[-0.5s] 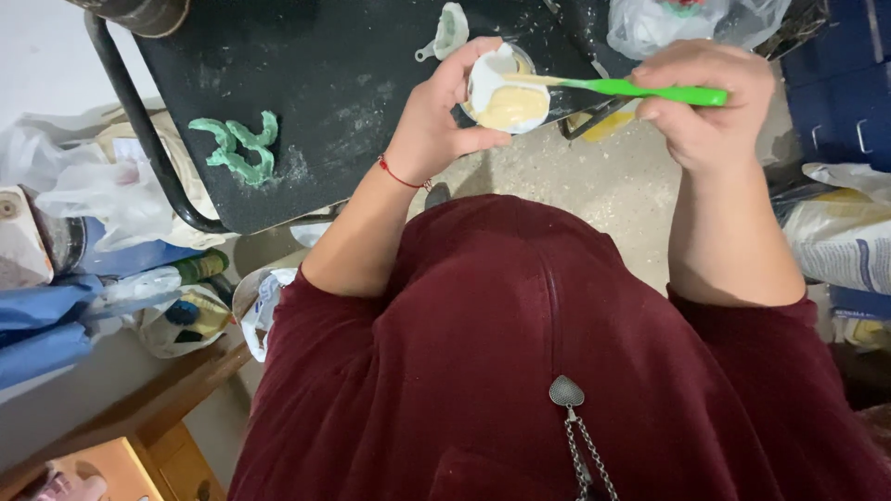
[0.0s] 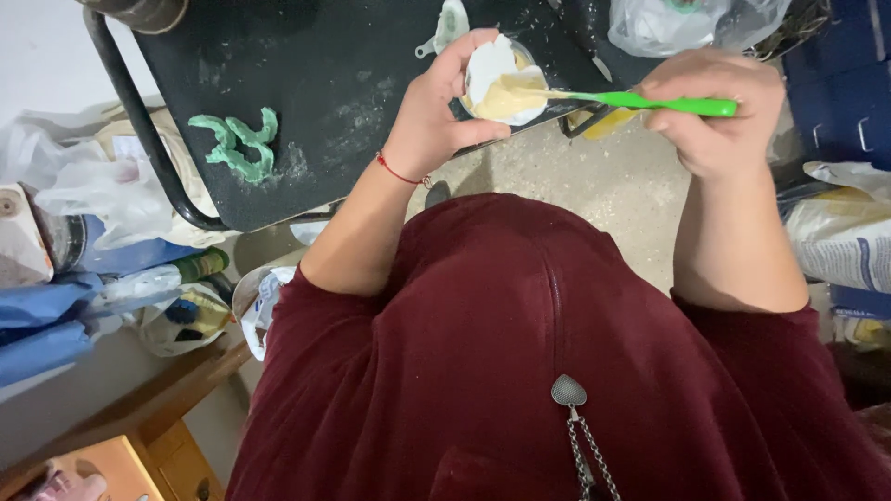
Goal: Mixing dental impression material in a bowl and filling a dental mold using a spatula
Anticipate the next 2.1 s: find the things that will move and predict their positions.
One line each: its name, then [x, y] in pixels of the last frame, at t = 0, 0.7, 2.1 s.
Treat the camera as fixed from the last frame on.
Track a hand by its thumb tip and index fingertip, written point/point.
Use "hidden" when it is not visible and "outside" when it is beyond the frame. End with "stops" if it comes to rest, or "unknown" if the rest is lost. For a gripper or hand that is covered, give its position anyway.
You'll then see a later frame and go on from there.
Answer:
green-handled spatula: [626, 100] [600, 109] [537, 90]
white dental mold with yellow paste: [504, 82] [506, 80] [439, 11]
left hand: [512, 133]/[493, 41] [514, 131]/[494, 41] [457, 49]/outside
right hand: [648, 121]/[653, 93] [621, 131]/[626, 103] [550, 86]/[556, 84]

